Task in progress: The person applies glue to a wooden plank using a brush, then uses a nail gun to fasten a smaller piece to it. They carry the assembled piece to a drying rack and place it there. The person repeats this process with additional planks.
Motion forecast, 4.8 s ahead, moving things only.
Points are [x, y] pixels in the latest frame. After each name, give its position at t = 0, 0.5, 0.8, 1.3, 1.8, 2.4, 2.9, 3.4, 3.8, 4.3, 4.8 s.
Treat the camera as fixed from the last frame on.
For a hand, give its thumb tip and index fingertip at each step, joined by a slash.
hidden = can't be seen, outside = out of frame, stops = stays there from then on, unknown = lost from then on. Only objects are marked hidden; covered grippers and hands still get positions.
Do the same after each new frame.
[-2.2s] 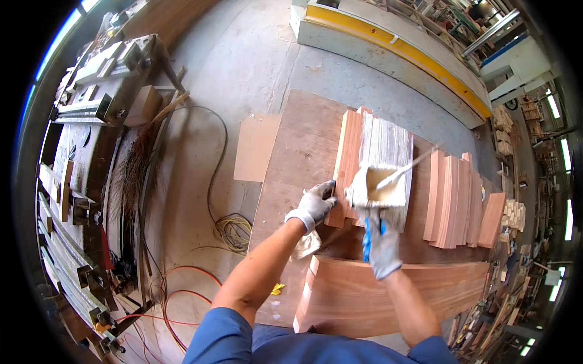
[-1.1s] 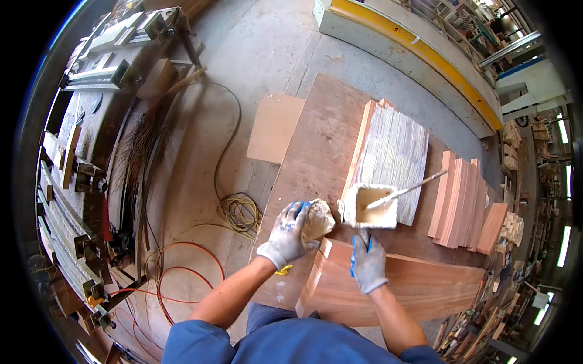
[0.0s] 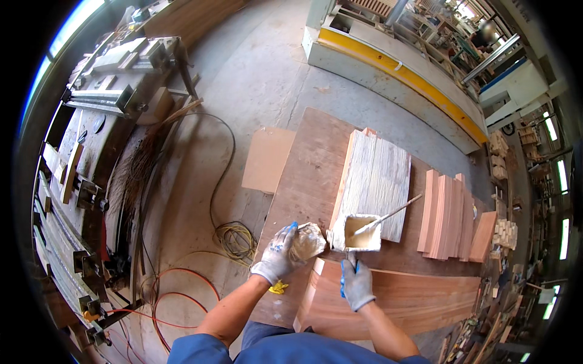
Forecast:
glue spreader box with handle and brush inside: [358, 233] [389, 140] [385, 123] [371, 239] [379, 130] [377, 209] [367, 240] [366, 146] [384, 132] [371, 158] [392, 166]
right hand: [344, 261]/[346, 270] [373, 160]/[372, 169] [374, 140]/[371, 151] [358, 265]/[360, 275] [368, 149]/[368, 161] [361, 236]/[362, 250] [353, 269]/[355, 279] [354, 174]/[356, 188] [373, 157]/[375, 172] [358, 186]/[360, 199] [384, 194]/[383, 206]

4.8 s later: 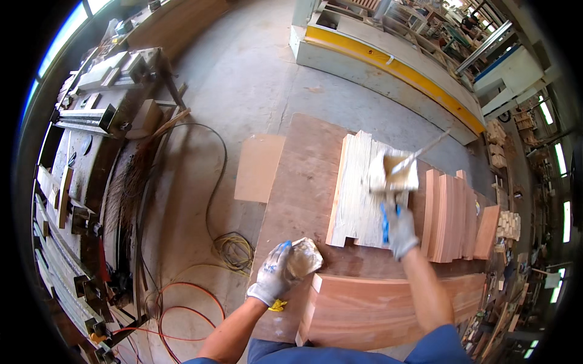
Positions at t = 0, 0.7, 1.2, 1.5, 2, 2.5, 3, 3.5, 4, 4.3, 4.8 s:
glue spreader box with handle and brush inside: [394, 172] [405, 119] [396, 190] [417, 129] [402, 243] [423, 133] [411, 242] [416, 211] [427, 139] [418, 218] [412, 235]
right hand: [386, 203]/[386, 215] [394, 140]/[393, 152] [383, 214]/[383, 230] [404, 149]/[402, 158] [388, 268]/[391, 277] [410, 149]/[411, 162] [401, 264]/[398, 279] [405, 234]/[402, 247] [418, 154]/[413, 169] [409, 237]/[405, 251] [405, 253]/[402, 268]

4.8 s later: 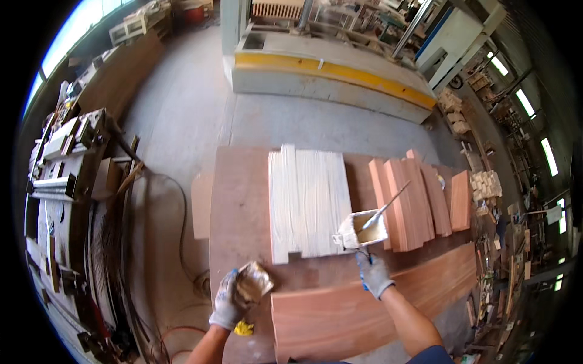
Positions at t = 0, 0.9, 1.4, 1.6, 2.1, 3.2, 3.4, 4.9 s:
glue spreader box with handle and brush inside: [363, 229] [346, 155] [356, 191] [340, 181] [340, 218] [304, 203] [301, 212] [329, 185]
right hand: [360, 249]/[363, 265] [340, 174]/[341, 191] [354, 217]/[356, 234] [337, 205]/[340, 222] [334, 246]/[338, 261] [301, 234]/[307, 250] [295, 241]/[299, 253] [327, 211]/[331, 228]

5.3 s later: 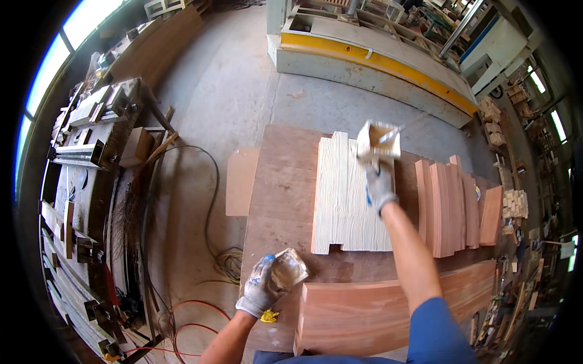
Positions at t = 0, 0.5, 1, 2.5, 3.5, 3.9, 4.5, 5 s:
glue spreader box with handle and brush inside: [379, 142] [400, 191] [402, 121] [403, 140] [414, 256] [394, 199] [392, 172] [375, 124]
right hand: [367, 164]/[368, 174] [394, 216]/[394, 230] [393, 140]/[394, 155] [392, 166]/[392, 170] [400, 284]/[404, 292] [383, 231]/[386, 240] [383, 206]/[386, 215] [365, 152]/[369, 161]

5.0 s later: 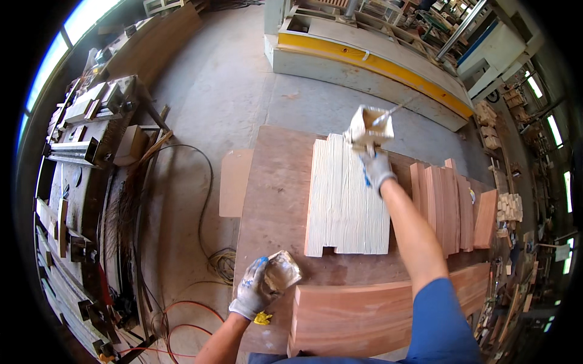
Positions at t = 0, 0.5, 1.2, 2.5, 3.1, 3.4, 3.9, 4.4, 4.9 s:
glue spreader box with handle and brush inside: [371, 126] [357, 194] [341, 118] [352, 223] [407, 169] [401, 219] [427, 255] [296, 281] [284, 281]
left hand: [280, 292]/[266, 261] [282, 290]/[269, 262] [282, 289]/[268, 261] [282, 286]/[268, 256] [280, 286]/[267, 255] [279, 287]/[266, 255] [283, 282]/[267, 253] [289, 284]/[263, 255] [294, 279]/[277, 259]
right hand: [360, 154]/[364, 163] [350, 229]/[354, 237] [335, 147]/[338, 157] [338, 246]/[345, 257] [392, 186]/[393, 196] [386, 240]/[388, 250] [417, 266]/[416, 267] [313, 294]/[322, 295] [308, 286]/[315, 288]

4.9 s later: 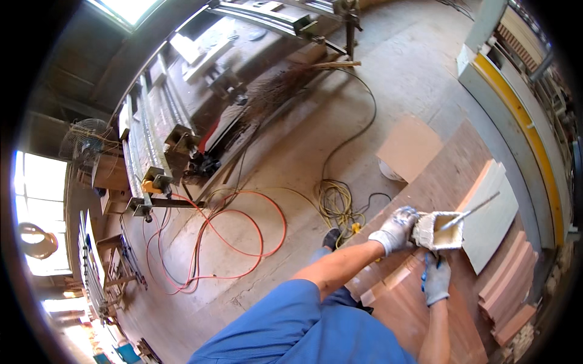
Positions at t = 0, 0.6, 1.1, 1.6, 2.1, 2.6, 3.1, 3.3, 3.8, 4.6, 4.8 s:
glue spreader box with handle and brush inside: [439, 231] [363, 241] [301, 248] [228, 197] [176, 132] [168, 89] [188, 81] [188, 86] [180, 82] hidden hidden
small glue-crusted drip tray: [414, 229] [348, 237] [301, 246] [248, 206] [199, 153] [185, 111] [202, 104] hidden hidden hidden hidden
left hand: [417, 241]/[420, 216] [357, 247]/[342, 222] [314, 256]/[292, 233] [256, 216]/[239, 194] [209, 157]/[189, 141] [192, 116]/[181, 105] [205, 108]/[198, 98] [205, 113]/[197, 99] [174, 107]/[178, 99] [287, 265]/[300, 261] [312, 270]/[324, 263]
right hand: [428, 253]/[428, 259] [375, 265]/[381, 265] [329, 268]/[338, 265] [265, 227]/[277, 223] [207, 160]/[222, 159] [185, 113]/[195, 107] [202, 106]/[213, 102] [200, 107]/[209, 100] [195, 94]/[205, 90] [316, 285]/[320, 286] [294, 328]/[291, 331]

